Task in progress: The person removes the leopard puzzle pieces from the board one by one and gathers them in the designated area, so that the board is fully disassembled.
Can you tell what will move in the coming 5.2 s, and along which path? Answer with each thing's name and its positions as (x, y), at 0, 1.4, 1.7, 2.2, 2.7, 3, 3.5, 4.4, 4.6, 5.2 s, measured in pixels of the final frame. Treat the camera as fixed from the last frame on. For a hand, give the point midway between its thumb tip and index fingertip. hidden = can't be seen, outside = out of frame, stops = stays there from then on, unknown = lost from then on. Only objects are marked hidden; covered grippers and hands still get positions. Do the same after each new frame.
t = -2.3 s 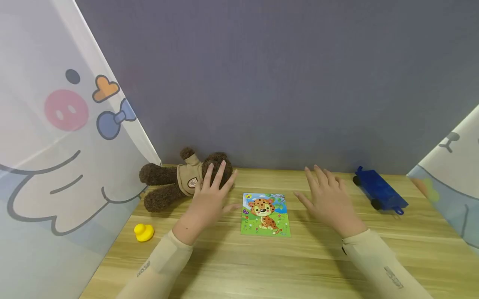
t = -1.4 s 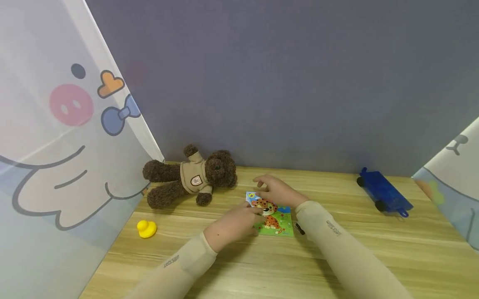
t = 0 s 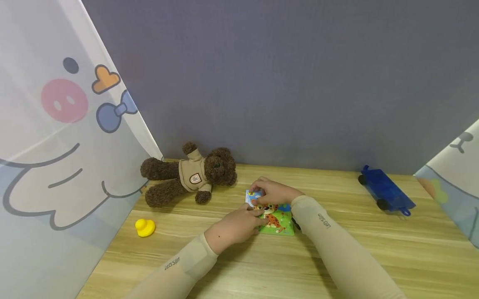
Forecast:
sky-blue corner puzzle piece with yellow logo: (252, 197) (253, 196) (253, 197) (254, 196) (277, 189) (292, 189) (306, 197) (304, 201) stops
right hand: (249, 201) (250, 199) (248, 197) (251, 194) (275, 184) (291, 183) (305, 193) (302, 195) (300, 191) (273, 185)

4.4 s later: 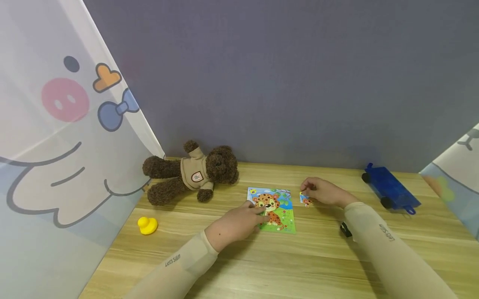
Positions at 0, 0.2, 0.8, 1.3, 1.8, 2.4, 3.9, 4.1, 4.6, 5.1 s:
right hand: (304, 194) (302, 189) (275, 184) (266, 188) (264, 197) (264, 199) (264, 199) (263, 198) (264, 196) (269, 187)

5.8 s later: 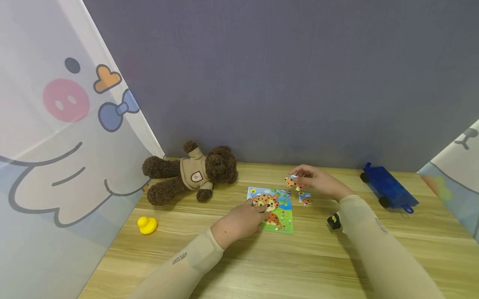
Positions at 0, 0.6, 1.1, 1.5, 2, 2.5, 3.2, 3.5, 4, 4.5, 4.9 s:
puzzle piece with spotted leopard forehead: (294, 183) (318, 193) (321, 199) stops
right hand: (294, 179) (320, 189) (324, 198) (322, 199) (319, 189) (296, 177) (279, 190) (280, 195) (279, 199) stops

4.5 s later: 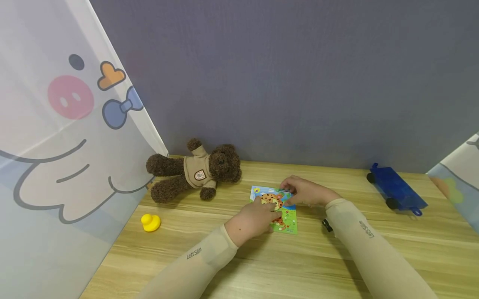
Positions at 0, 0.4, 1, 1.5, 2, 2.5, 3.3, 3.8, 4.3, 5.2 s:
blue-green corner puzzle piece with tree: (285, 196) (285, 196) (286, 196) (286, 196) (286, 195) (303, 179) (340, 191) (349, 205) stops
right hand: (283, 200) (283, 201) (282, 200) (282, 201) (284, 193) (303, 174) (340, 187) (349, 202) (349, 204) (346, 198)

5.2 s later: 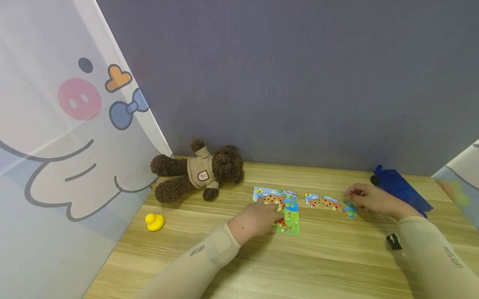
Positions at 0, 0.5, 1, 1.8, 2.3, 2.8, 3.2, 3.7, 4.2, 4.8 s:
left hand: (281, 229) (282, 218) (262, 209) (258, 209) (258, 209) unknown
right hand: (349, 199) (313, 187) (277, 191) (262, 205) (260, 209) (260, 209) (260, 208) (261, 206) stops

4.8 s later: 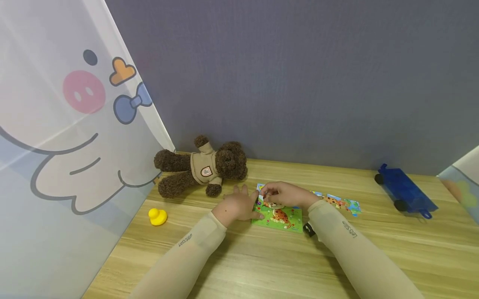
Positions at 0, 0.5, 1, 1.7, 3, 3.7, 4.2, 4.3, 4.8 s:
green edge puzzle piece with leopard cheek: (263, 201) (265, 200) (276, 192) (311, 200) (319, 214) stops
right hand: (263, 201) (264, 199) (274, 189) (312, 197) (319, 209) (293, 199) (277, 199) (276, 200) (275, 205)

